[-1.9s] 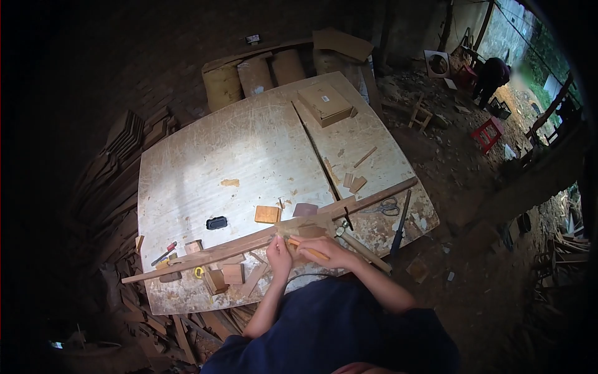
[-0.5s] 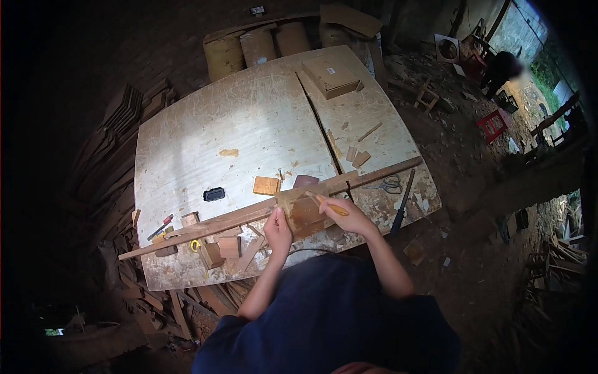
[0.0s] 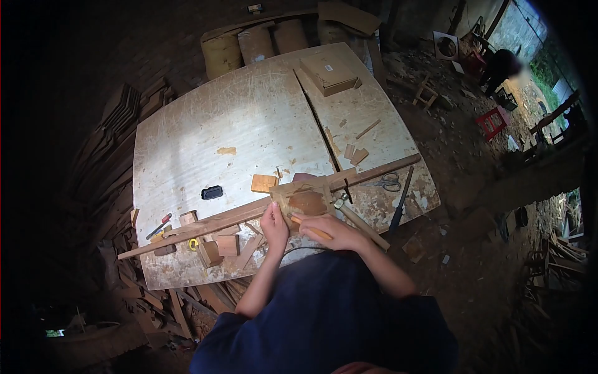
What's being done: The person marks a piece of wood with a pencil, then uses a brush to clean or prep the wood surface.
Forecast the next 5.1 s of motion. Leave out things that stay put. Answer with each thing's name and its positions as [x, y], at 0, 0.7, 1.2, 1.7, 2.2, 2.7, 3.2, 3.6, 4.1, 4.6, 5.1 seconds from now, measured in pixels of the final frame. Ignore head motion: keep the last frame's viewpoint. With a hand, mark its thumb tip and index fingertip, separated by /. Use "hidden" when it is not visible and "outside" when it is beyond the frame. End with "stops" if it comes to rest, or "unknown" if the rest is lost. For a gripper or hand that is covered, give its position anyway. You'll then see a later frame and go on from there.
rectangular wooden panel: [303, 201] [294, 191] [297, 191] [300, 192] [298, 189] [312, 193] [314, 192] [317, 201] [313, 202] [317, 204] [311, 204]
orange-handled paintbrush: [309, 227] [315, 213] [301, 229] [317, 212] [308, 220] [311, 206] [316, 204] [327, 186] [336, 193] [358, 182] [365, 184]
left hand: [276, 203]/[283, 209] [265, 195]/[274, 196] [266, 195]/[277, 198] [272, 193]/[281, 196] [267, 194]/[278, 196] [280, 195]/[290, 202] [281, 195]/[290, 202] [282, 197]/[291, 203] [277, 197]/[287, 204] [283, 199]/[292, 204] [276, 199]/[286, 202]
right hand: [307, 235]/[308, 232] [310, 224]/[309, 221] [302, 229]/[304, 228] [314, 218]/[315, 216] [301, 225]/[302, 223] [306, 204]/[305, 209] [309, 203]/[307, 211] [324, 180]/[318, 186] [335, 185]/[330, 192] [353, 182]/[348, 187] [368, 176]/[361, 180]

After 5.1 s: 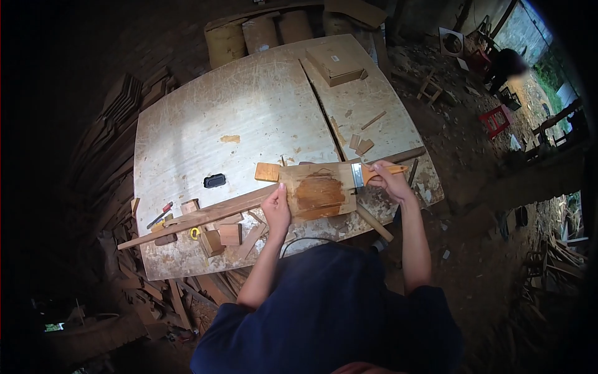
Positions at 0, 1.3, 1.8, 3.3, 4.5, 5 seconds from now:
rectangular wooden panel: [318, 192] [324, 193] [326, 193] [307, 204] [302, 193] [309, 201]
orange-handled paintbrush: [373, 173] [372, 188] [356, 192] [345, 167] [333, 188] [339, 176]
left hand: [283, 186]/[292, 190] [285, 191]/[294, 193] [333, 228]/[318, 174] [289, 185]/[323, 192] [273, 172]/[310, 169] [286, 180]/[333, 186]
right hand: [376, 165]/[369, 169] [359, 184]/[350, 186] [343, 188]/[349, 200] [343, 166]/[339, 179] [335, 177]/[332, 186] [347, 165]/[341, 174]

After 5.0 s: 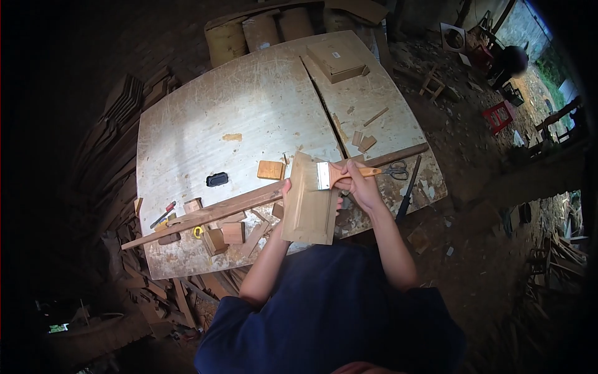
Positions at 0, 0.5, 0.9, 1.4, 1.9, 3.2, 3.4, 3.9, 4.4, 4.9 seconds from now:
rectangular wooden panel: [310, 199] [311, 204] [306, 199] [297, 191] [298, 194] [308, 201] [313, 205] [309, 202] [307, 201] [305, 194]
orange-handled paintbrush: [341, 174] [346, 175] [340, 187] [343, 182] [349, 180] [347, 177] [346, 169] [339, 181] [334, 206] [329, 216]
left hand: [287, 178]/[334, 183] [286, 180]/[334, 183] [280, 177]/[324, 175] [263, 172]/[305, 164] [261, 177]/[299, 166] [288, 180]/[327, 189] [299, 183]/[333, 196] [296, 180]/[327, 186] [288, 176]/[323, 178] [283, 172]/[319, 174]
right hand: [349, 162]/[343, 172] [352, 163]/[346, 171] [344, 177]/[340, 187] [346, 174]/[341, 181] [353, 168]/[349, 179] [345, 167]/[343, 177] [347, 157]/[344, 167] [341, 169]/[339, 180] [331, 211]/[328, 215] [330, 213]/[331, 218]

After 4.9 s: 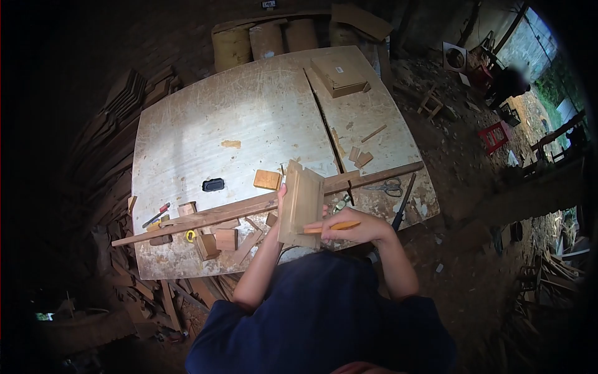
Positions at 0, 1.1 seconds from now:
orange-handled paintbrush: [325, 228] [322, 216]

